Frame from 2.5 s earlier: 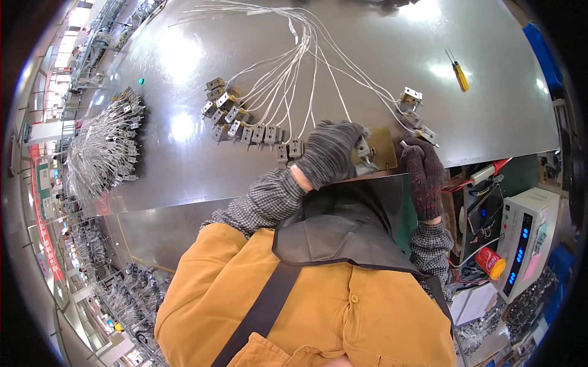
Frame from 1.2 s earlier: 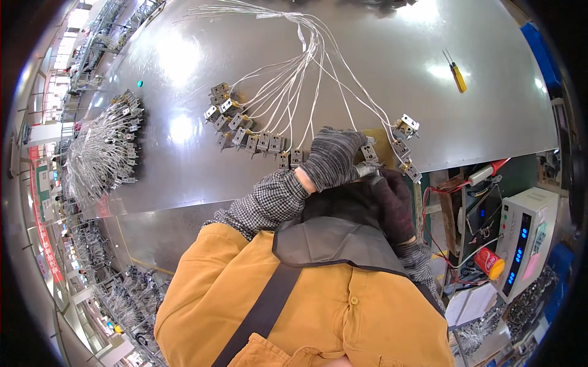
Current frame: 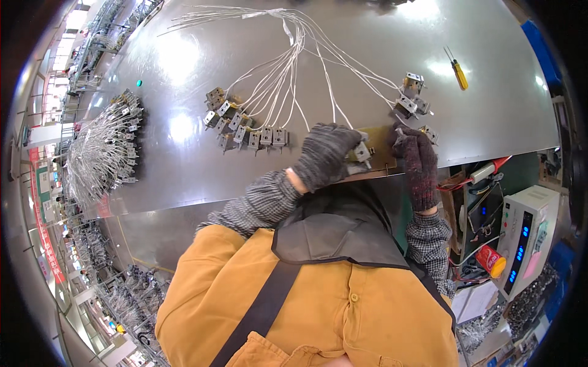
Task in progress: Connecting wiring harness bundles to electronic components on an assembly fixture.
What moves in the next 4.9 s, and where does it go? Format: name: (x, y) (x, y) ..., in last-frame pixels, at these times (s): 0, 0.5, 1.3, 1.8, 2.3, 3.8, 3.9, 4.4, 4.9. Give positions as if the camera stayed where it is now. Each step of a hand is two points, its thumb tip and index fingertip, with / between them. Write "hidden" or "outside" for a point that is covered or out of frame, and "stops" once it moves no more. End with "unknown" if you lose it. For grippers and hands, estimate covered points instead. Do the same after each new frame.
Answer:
tied bundle of white wires with metal components: (296, 78) (297, 79) (296, 77) (297, 78) (300, 77) (305, 78) (303, 78) (303, 79) (310, 78)
left hand: (363, 168)/(364, 137) (369, 164)/(370, 139) (373, 168)/(369, 139) (342, 156)/(334, 133) (367, 162)/(363, 138) (367, 170)/(362, 113) (354, 177)/(352, 120) (314, 169)/(324, 138) (362, 161)/(360, 134)
right hand: (407, 140)/(399, 134) (381, 178)/(386, 164) (377, 180)/(383, 169) (376, 188)/(379, 175) (387, 178)/(388, 167) (386, 176)/(363, 179) (377, 177)/(355, 178) (357, 190)/(350, 180) (390, 164)/(387, 155)

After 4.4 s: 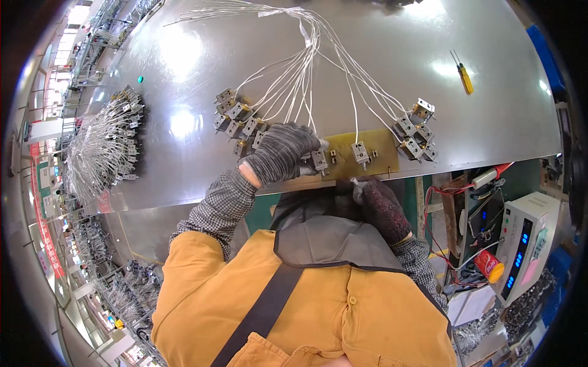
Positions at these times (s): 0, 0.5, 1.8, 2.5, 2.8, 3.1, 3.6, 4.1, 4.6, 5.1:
tied bundle of white wires with metal components: (307, 79) (314, 79) (319, 79) (319, 79) (327, 79) (331, 79) (332, 79) (332, 78) (333, 80) (324, 79)
left hand: (316, 171)/(328, 139) (365, 164)/(363, 136) (373, 168)/(370, 141) (351, 161)/(349, 134) (372, 170)/(374, 142) (378, 171)/(375, 142) (374, 171)/(374, 141) (377, 173)/(372, 142) (369, 171)/(375, 119) (370, 166)/(367, 134)
right hand: (359, 193)/(352, 182) (393, 168)/(390, 159) (385, 183)/(389, 168) (387, 185)/(384, 177) (410, 166)/(404, 160) (381, 188)/(389, 173) (379, 188)/(376, 179) (377, 190)/(380, 181) (387, 188)/(390, 177) (407, 150)/(399, 145)

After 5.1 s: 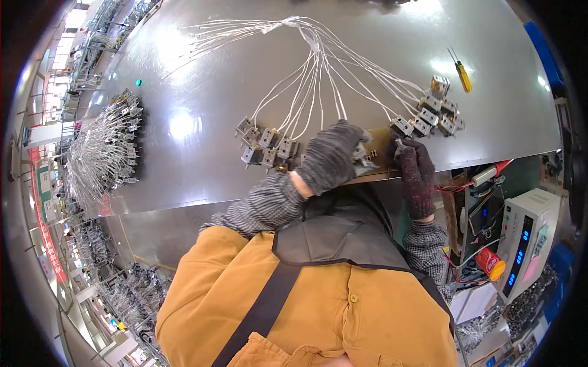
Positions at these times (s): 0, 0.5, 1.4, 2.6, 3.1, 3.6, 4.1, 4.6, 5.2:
left hand: (369, 166)/(367, 134) (377, 167)/(379, 138) (370, 173)/(379, 142) (374, 169)/(378, 141) (359, 177)/(363, 149) (373, 168)/(376, 141) (374, 169)/(375, 142) (376, 171)/(370, 140) (332, 177)/(343, 148)
right hand: (407, 149)/(398, 144) (383, 182)/(389, 167) (377, 185)/(384, 171) (370, 189)/(385, 166) (407, 163)/(394, 161) (383, 182)/(387, 168) (382, 184)/(386, 173) (386, 182)/(390, 173) (393, 166)/(380, 162)

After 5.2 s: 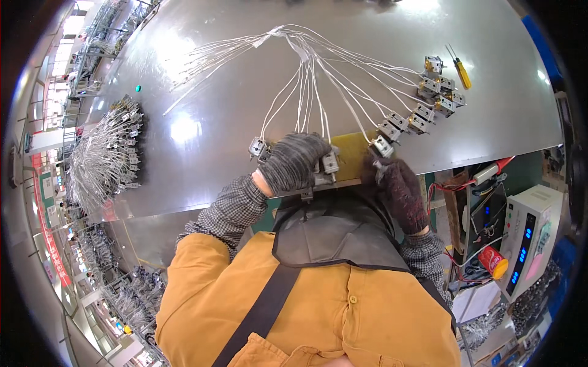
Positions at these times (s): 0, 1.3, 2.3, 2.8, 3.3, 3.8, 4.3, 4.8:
tied bundle of white wires with metal components: (312, 81) (321, 77) (323, 76) (324, 77) (323, 75) (329, 75) stops
left hand: (329, 178)/(339, 149) (369, 173)/(367, 143) (370, 169)/(376, 138) (357, 162)/(354, 128) (361, 165)/(368, 136) (367, 165)/(369, 137) (370, 167)/(369, 138) (371, 169)/(371, 138)
right hand: (389, 166)/(376, 161) (375, 190)/(374, 176) (371, 189)/(381, 171) (398, 179)/(380, 177) (400, 172)/(390, 169) (378, 183)/(384, 171) (367, 187)/(377, 172) (375, 183)/(376, 174)

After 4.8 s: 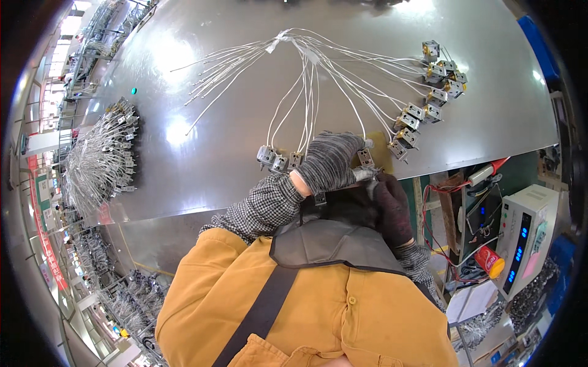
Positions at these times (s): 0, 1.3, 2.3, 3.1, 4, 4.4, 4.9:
tied bundle of white wires with metal components: (327, 75) (330, 74) (340, 62) (341, 60) (336, 64) (322, 72) (319, 75)
left hand: (368, 172)/(368, 142) (340, 191)/(349, 159) (371, 172)/(366, 142) (367, 173)/(363, 144) (339, 168)/(342, 142) (364, 171)/(359, 145) (362, 169)/(367, 141)
right hand: (372, 186)/(373, 178) (376, 166)/(367, 161) (373, 187)/(378, 172) (365, 195)/(377, 178) (392, 170)/(384, 163) (389, 177)/(392, 165) (367, 196)/(375, 174)

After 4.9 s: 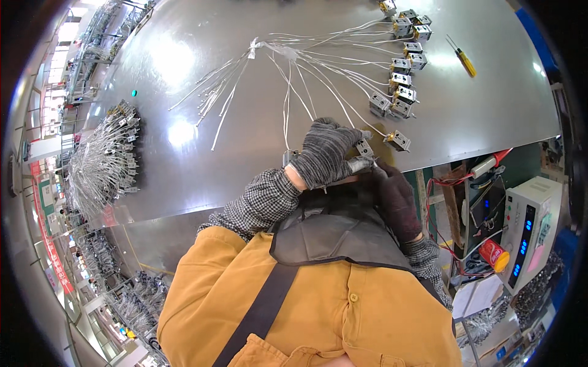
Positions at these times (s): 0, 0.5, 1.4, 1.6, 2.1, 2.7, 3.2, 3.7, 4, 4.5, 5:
left hand: (363, 163)/(367, 134) (368, 163)/(365, 137) (333, 165)/(328, 138) (351, 163)/(345, 135) (366, 165)/(364, 139) (370, 166)/(366, 140) (370, 163)/(366, 138) (319, 192)/(337, 169) (338, 178)/(339, 154) (359, 168)/(360, 140) (367, 167)/(364, 139)
right hand: (369, 189)/(376, 167) (381, 177)/(382, 166) (375, 179)/(368, 170) (402, 146)/(394, 139) (383, 179)/(384, 166) (371, 188)/(380, 173) (374, 183)/(386, 165) (378, 177)/(368, 172) (394, 131)/(385, 124) (378, 183)/(381, 170) (370, 189)/(377, 172)

